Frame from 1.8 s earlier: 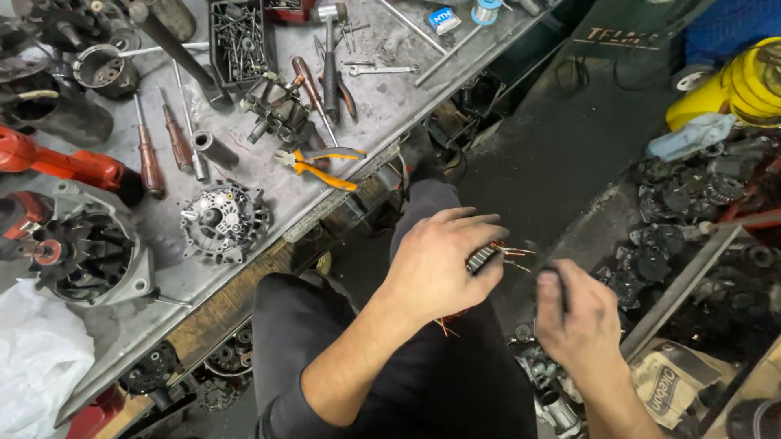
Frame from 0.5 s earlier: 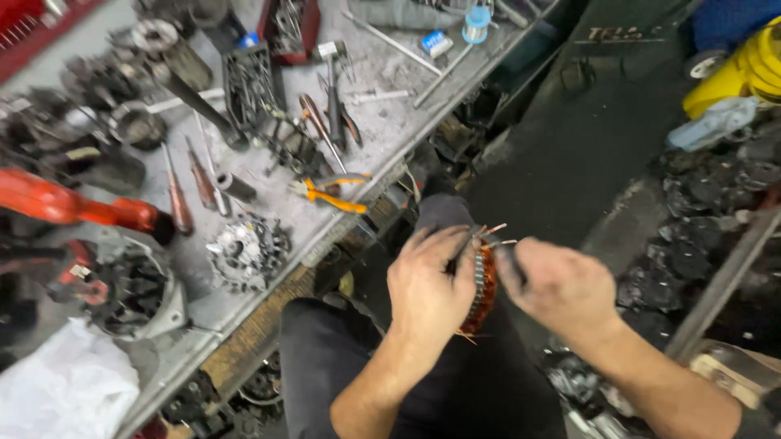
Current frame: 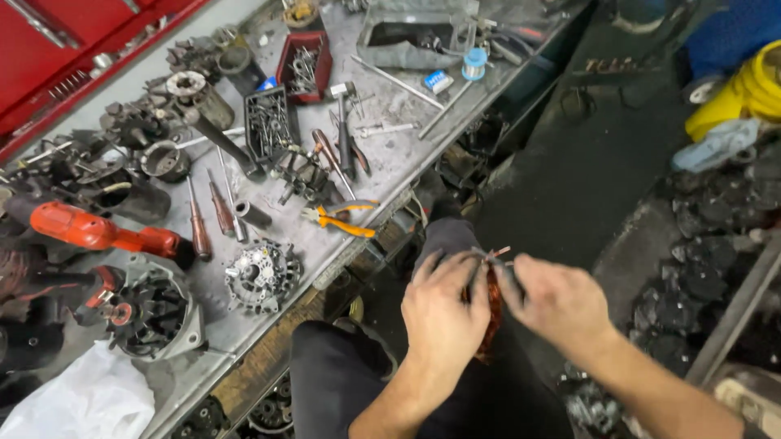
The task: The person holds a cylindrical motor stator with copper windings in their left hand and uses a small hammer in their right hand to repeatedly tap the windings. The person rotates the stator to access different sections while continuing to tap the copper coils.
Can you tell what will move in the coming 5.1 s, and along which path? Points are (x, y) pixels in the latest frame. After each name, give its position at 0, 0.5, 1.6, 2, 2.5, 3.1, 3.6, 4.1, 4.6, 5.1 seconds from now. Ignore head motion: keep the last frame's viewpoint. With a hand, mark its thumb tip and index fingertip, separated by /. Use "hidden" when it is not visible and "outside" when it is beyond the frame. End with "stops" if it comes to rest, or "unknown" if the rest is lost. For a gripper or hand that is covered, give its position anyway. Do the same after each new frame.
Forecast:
copper-wound motor stator: (484, 307) (475, 325) (470, 312) (455, 298) (473, 316) (460, 309) (463, 308) (470, 308) stops
small flat metal scraping blade: (500, 268) (520, 262) (485, 277) (506, 259) (503, 271) (482, 246) (493, 228) (499, 229) (499, 230) (518, 220)
left hand: (478, 264)/(476, 254) (479, 304)/(479, 288) (460, 278)/(464, 266) (473, 289)/(469, 275) (466, 282)/(466, 270) (450, 278)/(454, 260) (450, 276)/(455, 267) (454, 275)/(459, 263) (458, 273)/(461, 261) (455, 276)/(457, 265)
right hand: (500, 269)/(524, 281) (526, 276)/(525, 259) (482, 273)/(512, 283) (506, 267)/(541, 279) (497, 271)/(528, 283) (479, 247)/(511, 261) (493, 234)/(524, 252) (498, 233)/(526, 249) (500, 237)/(531, 251) (522, 232)/(545, 245)

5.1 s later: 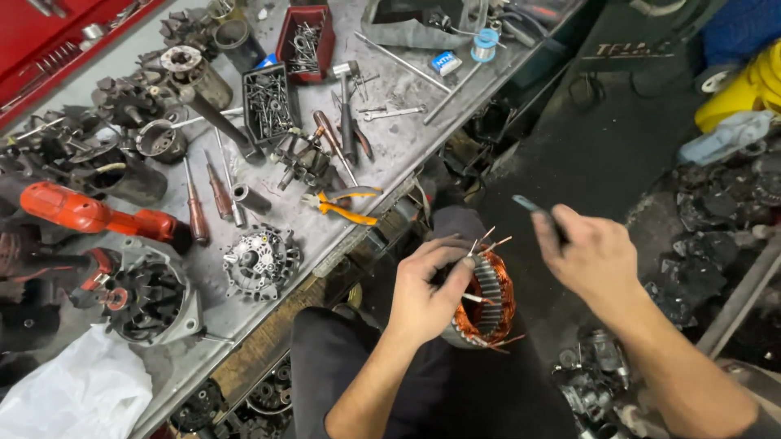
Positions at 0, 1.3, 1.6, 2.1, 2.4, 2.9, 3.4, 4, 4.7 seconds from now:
copper-wound motor stator: (480, 299) (460, 344) (470, 337) (461, 346) (455, 287) (456, 297) (434, 289) stops
small flat metal scraping blade: (532, 207) (517, 401) (524, 393) (499, 350) (487, 329) (502, 283) (515, 243) (502, 243) (538, 230)
left hand: (466, 263)/(468, 252) (435, 271)/(447, 281) (444, 267)/(468, 255) (443, 268)/(470, 278) (397, 243)/(403, 236) (464, 328)/(463, 311) (420, 287)/(404, 278) (458, 293)/(444, 249) (484, 273)/(482, 255)
right hand: (536, 220)/(559, 233) (479, 416)/(493, 334) (464, 405)/(502, 325) (442, 415)/(490, 352) (439, 340)/(479, 301) (538, 337)/(551, 316) (477, 266)/(481, 241) (483, 277)/(474, 249) (512, 251)/(499, 240)

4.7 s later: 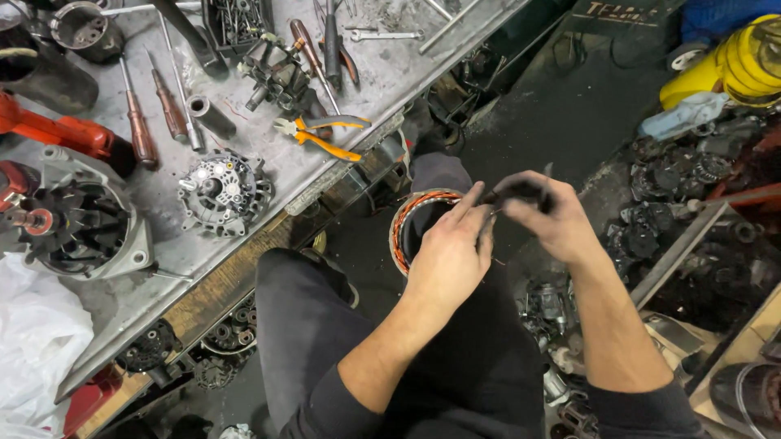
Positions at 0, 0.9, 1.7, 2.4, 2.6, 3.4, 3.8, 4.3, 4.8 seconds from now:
copper-wound motor stator: (433, 235) (435, 235) (443, 234) (441, 239) (444, 237) (452, 244) (449, 241) (444, 246) (434, 246)
small flat metal scraping blade: (545, 185) (519, 217) (547, 183) (522, 209) (513, 221) (553, 207) (522, 222) (502, 222) (503, 222)
left hand: (490, 225)/(489, 207) (495, 227)/(493, 209) (500, 226)/(497, 208) (500, 230)/(497, 211) (504, 231)/(501, 211) (510, 243)/(506, 217) (510, 235)/(505, 218) (484, 232)/(486, 220) (470, 229)/(486, 202)
right hand: (515, 206)/(501, 194) (528, 228)/(543, 234) (534, 208)/(558, 229) (520, 227)/(545, 241) (515, 232)/(542, 247) (540, 222)/(565, 243) (521, 240)/(545, 253) (495, 226)/(510, 229) (493, 227)/(510, 233)

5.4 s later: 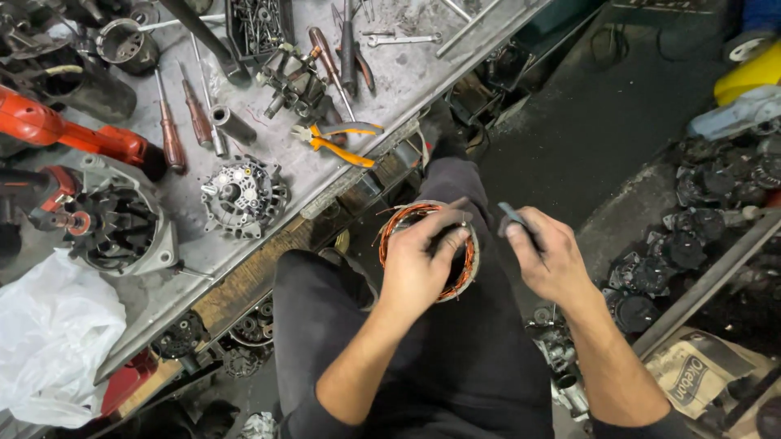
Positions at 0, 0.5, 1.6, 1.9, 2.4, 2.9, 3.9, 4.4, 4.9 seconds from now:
copper-wound motor stator: (430, 250) (417, 251) (469, 270) (481, 262) (481, 265) (479, 266) (480, 271) (484, 267) (474, 272)
small flat metal scraping blade: (514, 217) (502, 213) (529, 240) (518, 214) (561, 174) (537, 187) (552, 196) (570, 217) (540, 234)
left hand: (465, 231)/(465, 215) (449, 243)/(441, 223) (499, 235)/(509, 231) (500, 227)/(512, 217) (514, 239)/(524, 231) (512, 232)/(515, 225) (518, 246)/(515, 243) (530, 254)/(528, 239) (504, 249)/(506, 241)
right hand: (512, 225)/(508, 226) (499, 228)/(487, 230) (525, 257)/(527, 231) (533, 224)/(537, 205) (554, 199)/(598, 208) (547, 206)/(591, 219) (558, 204)/(601, 222) (583, 212)/(622, 236) (550, 209)/(587, 223)

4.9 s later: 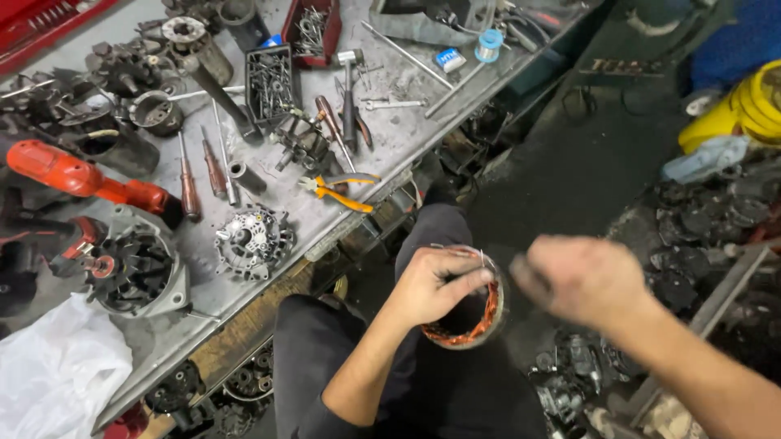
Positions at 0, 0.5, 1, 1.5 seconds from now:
copper-wound motor stator: (461, 300) (455, 298) (451, 298) (444, 305)
small flat metal scraping blade: (519, 262) (501, 267) (478, 258) (479, 266)
left hand: (486, 276)/(488, 270) (484, 276)/(484, 267) (462, 268)/(470, 259) (451, 278)/(460, 268)
right hand: (525, 240)/(558, 250) (513, 246)/(548, 246) (485, 243)/(524, 245) (476, 250)/(509, 246)

